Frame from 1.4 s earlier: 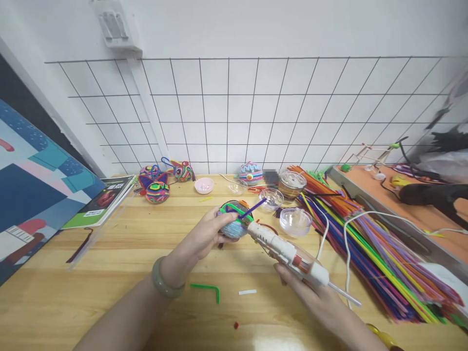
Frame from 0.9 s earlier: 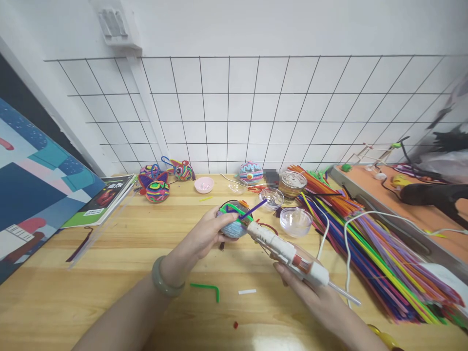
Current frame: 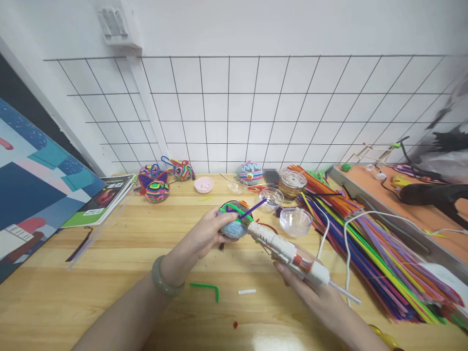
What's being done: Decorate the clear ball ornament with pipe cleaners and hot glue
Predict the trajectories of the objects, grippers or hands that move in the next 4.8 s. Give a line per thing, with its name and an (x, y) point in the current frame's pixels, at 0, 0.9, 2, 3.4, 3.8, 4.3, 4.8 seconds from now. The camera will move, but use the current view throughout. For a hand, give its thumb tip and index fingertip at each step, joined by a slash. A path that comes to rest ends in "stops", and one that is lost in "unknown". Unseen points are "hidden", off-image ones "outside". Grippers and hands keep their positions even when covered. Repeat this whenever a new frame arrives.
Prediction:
white hot glue gun: (293, 256) (292, 255) (293, 258) (247, 291) stops
purple pipe cleaner: (250, 211) (249, 212) (241, 204) (260, 226) stops
left hand: (239, 214)/(241, 210) (240, 215)/(242, 211) (231, 208)/(236, 206) (248, 225)/(247, 204) (250, 227)/(251, 207) (250, 225)/(251, 209) (230, 201)/(253, 205)
right hand: (278, 264)/(277, 268) (277, 264)/(278, 268) (278, 267)/(279, 272) (258, 229)/(257, 231) (255, 231)/(260, 231) stops

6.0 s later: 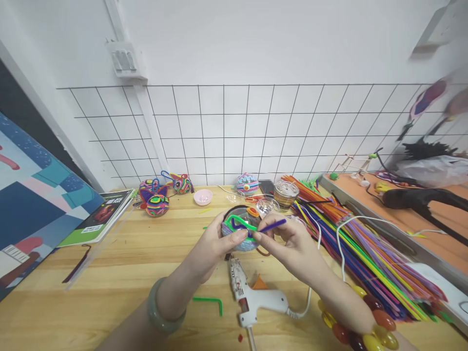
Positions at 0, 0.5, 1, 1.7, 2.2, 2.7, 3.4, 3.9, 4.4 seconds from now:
left hand: (248, 230)/(249, 211) (223, 208)/(247, 209) (231, 214)/(243, 208) (248, 233)/(245, 209) stops
right hand: (255, 232)/(258, 236) (254, 233)/(258, 237) (254, 235)/(257, 240) (256, 231)/(259, 234) (256, 232)/(259, 236) (254, 233)/(257, 236) (253, 233)/(256, 235) (267, 231)/(257, 231) (261, 232)/(261, 234)

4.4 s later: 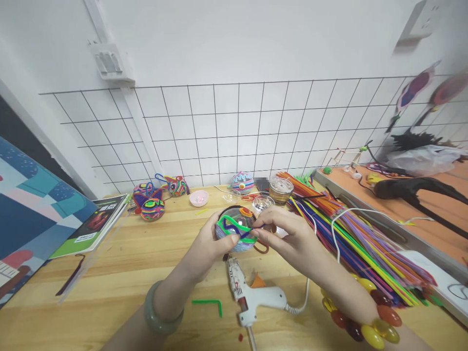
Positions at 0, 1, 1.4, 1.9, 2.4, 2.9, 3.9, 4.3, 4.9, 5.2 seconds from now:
purple pipe cleaner: (248, 232) (247, 231) (247, 231) (248, 231) (247, 233) (246, 225) (243, 225) stops
left hand: (242, 234)/(240, 210) (244, 232)/(233, 207) (243, 232)/(234, 208) (244, 231)/(231, 207) (245, 231)/(231, 211) (239, 226)/(234, 206) (239, 226)/(232, 208) (235, 227)/(227, 201) (224, 217)/(233, 204) (228, 220)/(231, 205)
right hand: (255, 231)/(255, 233) (257, 232)/(257, 236) (257, 232)/(255, 235) (257, 232)/(255, 237) (258, 232)/(254, 236) (256, 230)/(249, 227) (257, 233)/(247, 227) (256, 234)/(245, 224) stops

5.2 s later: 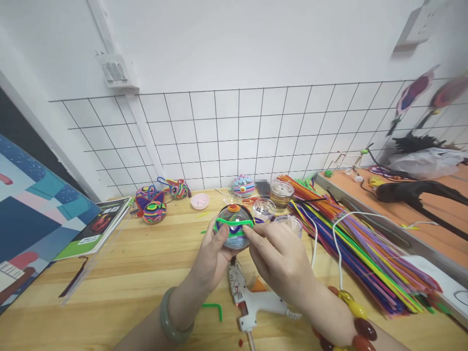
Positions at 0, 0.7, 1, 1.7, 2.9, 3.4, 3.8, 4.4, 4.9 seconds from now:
white hot glue gun: (250, 300) (250, 300) (250, 300) (250, 300) (248, 300) (253, 298) (271, 291) (299, 280) (297, 281)
purple pipe cleaner: (239, 228) (238, 230) (237, 232) (240, 233) (233, 225) (222, 226) (229, 239) (243, 253) (243, 254)
left hand: (227, 223)/(231, 208) (219, 215)/(233, 209) (233, 222)/(238, 215) (235, 226)/(233, 212) (213, 218)/(228, 207) (211, 217)/(224, 202) (218, 228)/(225, 204) (228, 243)/(229, 208) (229, 244)/(230, 208)
right hand: (253, 239)/(243, 230) (253, 239)/(241, 231) (251, 242)/(240, 234) (249, 239)/(241, 233) (277, 308)/(251, 286) (270, 303)/(253, 294) unknown

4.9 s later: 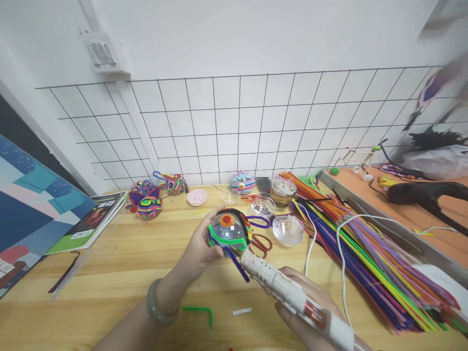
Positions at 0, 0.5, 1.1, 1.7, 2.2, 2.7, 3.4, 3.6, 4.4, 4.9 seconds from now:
clear ball ornament with pipe cleaners: (230, 232) (230, 231) (230, 231) (229, 231) (228, 230) (207, 213) (202, 214) (206, 221) (209, 227) (213, 228)
white hot glue gun: (294, 296) (293, 297) (294, 297) (293, 297) (294, 291) (293, 291) (246, 298) (240, 305) stops
purple pipe cleaner: (235, 261) (235, 261) (235, 261) (235, 260) (232, 257) (206, 220) (208, 227) (218, 241) (221, 245) (221, 244)
left hand: (219, 251)/(224, 208) (219, 250)/(225, 207) (220, 250)/(225, 208) (219, 251)/(224, 208) (217, 245)/(224, 208) (192, 215)/(204, 197) (187, 222)/(195, 193) (195, 237)/(199, 197) (200, 254)/(200, 200) (200, 246)/(206, 201)
right hand: (276, 299)/(277, 306) (275, 299)/(275, 304) (274, 297)/(278, 305) (275, 296)/(278, 306) (281, 298)/(275, 301) (273, 300)/(265, 292) (266, 311)/(247, 300) (265, 290)/(257, 275) (236, 261)/(219, 254) (238, 258)/(221, 249)

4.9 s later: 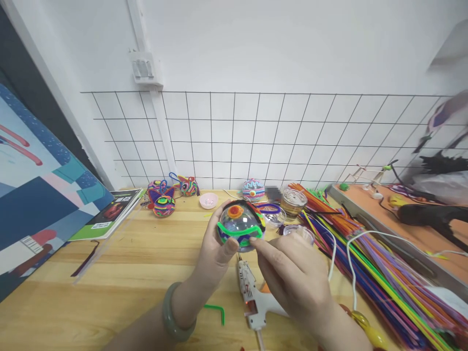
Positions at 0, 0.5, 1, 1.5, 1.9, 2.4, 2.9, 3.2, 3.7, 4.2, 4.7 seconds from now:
clear ball ornament with pipe cleaners: (241, 225) (242, 228) (240, 231) (240, 231) (240, 232) (241, 233) (240, 231) (241, 231) (242, 236) (244, 243) (246, 248)
purple pipe cleaner: (248, 239) (246, 232) (244, 233) (245, 233) (244, 233) (244, 234) (244, 236) (247, 236) (250, 242) (253, 250) (251, 255)
left hand: (233, 237)/(231, 202) (239, 223)/(242, 211) (242, 225)/(237, 206) (240, 224)/(239, 211) (241, 224)/(240, 209) (241, 225)/(242, 217) (243, 225)/(243, 216) (246, 226)/(245, 213) (251, 232)/(249, 218) (255, 241)/(254, 227) (258, 246)/(257, 235)
right hand: (263, 253)/(249, 242) (260, 245)/(249, 237) (256, 245)/(246, 236) (256, 244)/(247, 237) (255, 245)/(247, 237) (256, 247)/(247, 240) (259, 248)/(248, 241) (261, 246)/(251, 243) (266, 251)/(254, 248) (270, 255)/(251, 254) (266, 257)/(254, 262)

